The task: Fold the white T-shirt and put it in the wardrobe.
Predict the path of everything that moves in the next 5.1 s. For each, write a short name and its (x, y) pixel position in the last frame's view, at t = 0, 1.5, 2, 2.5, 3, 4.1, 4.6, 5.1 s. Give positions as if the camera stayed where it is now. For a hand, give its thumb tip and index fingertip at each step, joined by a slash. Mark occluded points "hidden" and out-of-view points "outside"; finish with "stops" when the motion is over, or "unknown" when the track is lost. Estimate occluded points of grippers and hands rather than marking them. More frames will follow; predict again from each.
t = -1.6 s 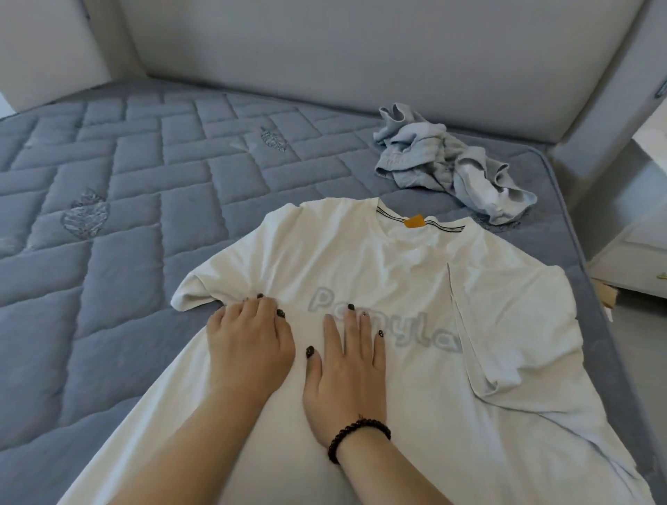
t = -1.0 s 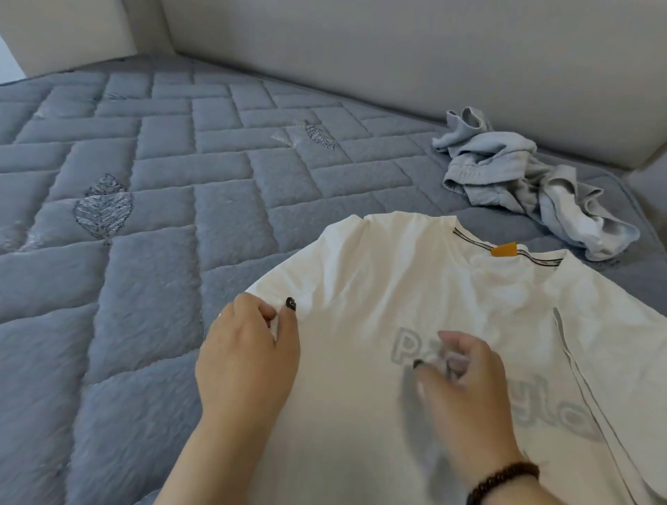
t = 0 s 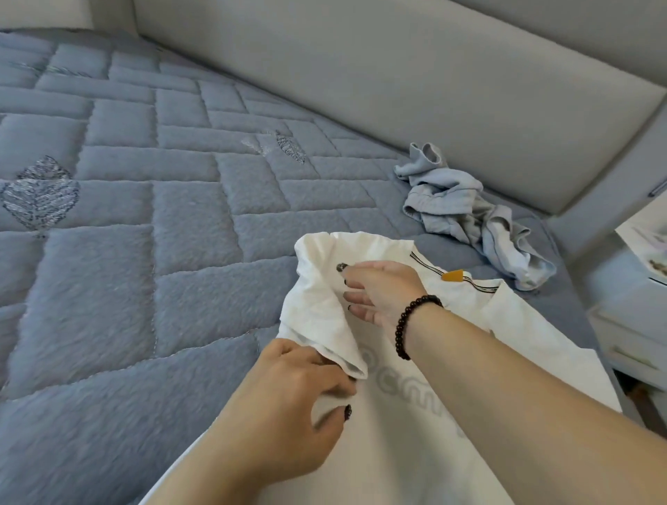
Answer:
white T-shirt: (406, 390) (414, 404) (413, 410) (412, 412) (422, 398) (422, 398) (407, 391) (411, 390)
left hand: (345, 413)/(358, 395) (326, 367)/(328, 376) (330, 390)/(350, 365) (338, 402)/(360, 355) (348, 395)/(359, 378) (413, 263)/(414, 244) (411, 257)/(398, 225) (405, 275)/(407, 268)
right hand: (337, 274)/(346, 267) (433, 281)/(434, 285) (425, 314)/(434, 318) (411, 359)/(446, 331) (541, 392)/(520, 364) (521, 381)/(503, 331) (498, 296)/(499, 289) (499, 384)/(501, 360)

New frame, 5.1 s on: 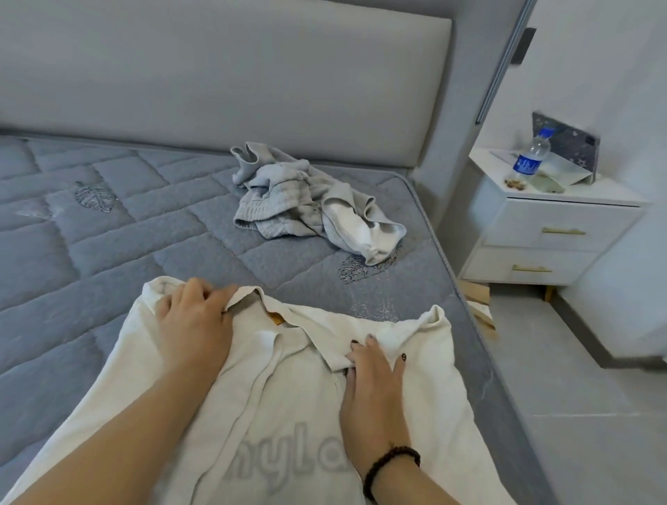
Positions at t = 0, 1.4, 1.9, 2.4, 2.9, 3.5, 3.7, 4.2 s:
white T-shirt: (292, 416) outside outside outside outside outside outside outside
right hand: (357, 380)/(344, 358) outside unknown

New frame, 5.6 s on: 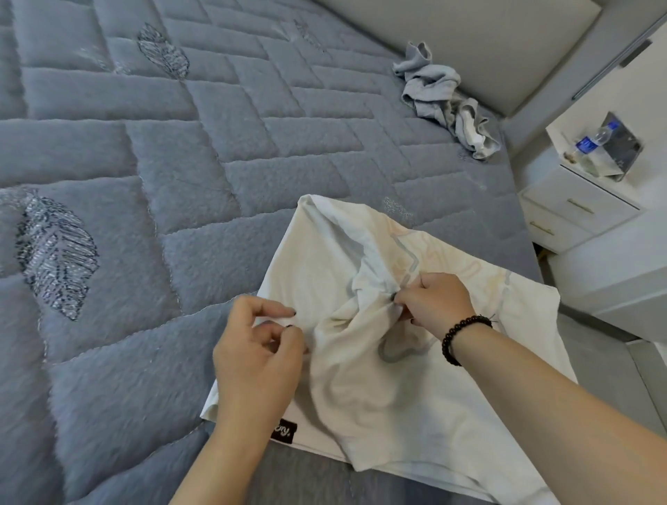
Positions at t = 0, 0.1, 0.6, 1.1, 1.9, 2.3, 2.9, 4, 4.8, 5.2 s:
white T-shirt: (391, 349) (394, 348) (386, 358) (386, 355) (416, 333) (430, 345) (462, 353) (485, 351) (551, 406) (536, 389)
left hand: (291, 326)/(289, 323) (319, 315)/(320, 316) (320, 329)/(327, 344) (328, 330)/(332, 328) (283, 321)/(277, 313) (299, 317)/(273, 294) (296, 226)/(299, 246) (346, 188)/(351, 197) (574, 308)/(584, 316) (521, 381)/(517, 345)
right hand: (397, 300)/(403, 303) (395, 297)/(395, 293) (380, 262)/(382, 252) (359, 240)/(353, 249) (335, 361)/(349, 309) (324, 379)/(340, 323) (368, 364)/(350, 356) (457, 357)/(464, 352) (635, 473)/outside (591, 424)/(603, 397)

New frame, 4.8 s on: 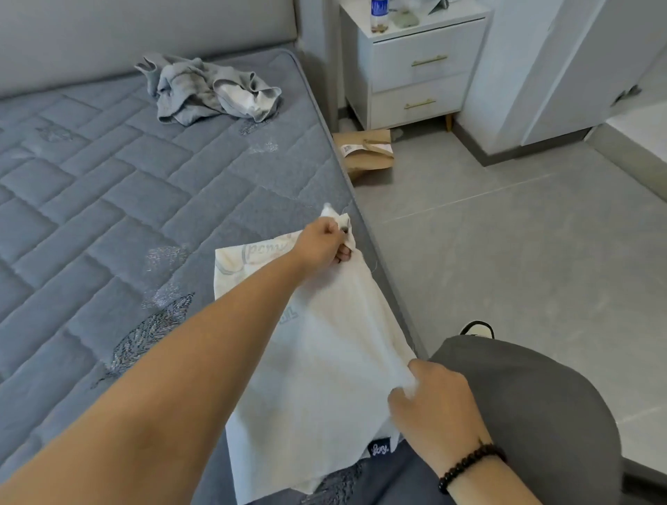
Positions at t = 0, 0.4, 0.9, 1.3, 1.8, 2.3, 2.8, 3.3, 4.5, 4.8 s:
white T-shirt: (313, 364) (313, 349) (309, 353) (298, 365) (282, 341) (290, 271) (294, 273) (294, 300) (318, 341) (437, 334)
left hand: (339, 236)/(340, 243) (294, 352)/(291, 315) (286, 402)/(262, 363) (246, 418)/(195, 392) (171, 363)/(134, 342) (201, 289)/(204, 270) (202, 311)/(207, 318) (270, 310)/(252, 276) (259, 342)/(264, 341) (350, 314)/(360, 312)
right hand: (405, 378)/(413, 389) (370, 349)/(385, 309) (363, 365)/(398, 332) (362, 375)/(366, 319) (377, 329)/(372, 315) (339, 228)/(332, 215) (362, 244)/(373, 267) (310, 303)/(293, 281) (359, 313)/(361, 311) (515, 331)/(493, 314)

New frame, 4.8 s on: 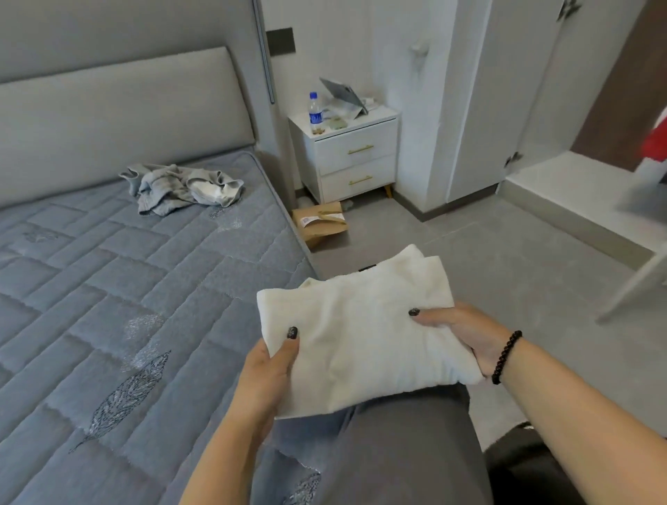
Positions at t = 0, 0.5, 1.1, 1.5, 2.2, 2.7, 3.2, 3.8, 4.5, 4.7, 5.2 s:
white T-shirt: (360, 333) (548, 311) (522, 271) (564, 159) outside outside outside outside outside outside outside
left hand: (295, 327)/(303, 326) (492, 293)/(499, 304) (488, 259)/(495, 264) (521, 149)/(526, 159) outside outside outside outside outside outside outside
right hand: (411, 321)/(401, 315) (591, 323)/(598, 305) (535, 282)/(543, 272) (588, 166)/(594, 163) outside outside outside outside outside outside outside

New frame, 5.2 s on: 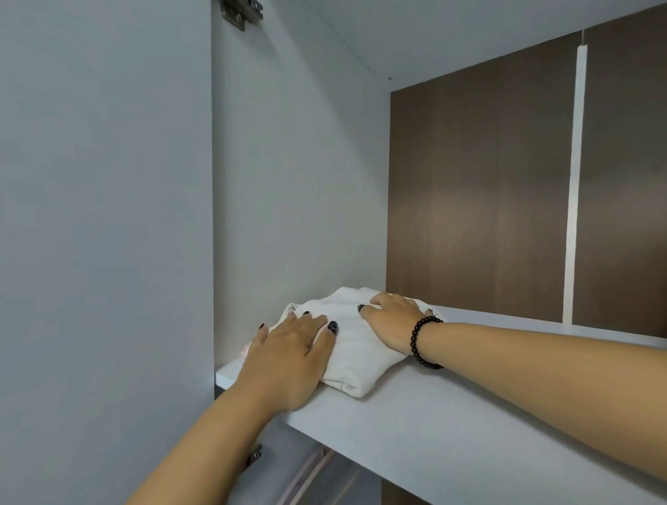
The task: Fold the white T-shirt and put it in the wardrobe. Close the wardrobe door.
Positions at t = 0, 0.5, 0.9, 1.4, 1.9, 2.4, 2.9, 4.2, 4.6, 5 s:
white T-shirt: (349, 338) (345, 331) (336, 326) (310, 340) (310, 340) (310, 340) (310, 340) hidden hidden hidden
light gray wardrobe door: (109, 250) (109, 250) (109, 250) (109, 250) (131, 359) (144, 393) (189, 385) (350, 327) (346, 314) (341, 326)
left hand: (327, 325)/(336, 330) (326, 330)/(322, 316) (167, 439)/(189, 363) unknown
right hand: (363, 304)/(368, 302) (368, 301)/(383, 297) (328, 342)/(363, 334) outside unknown

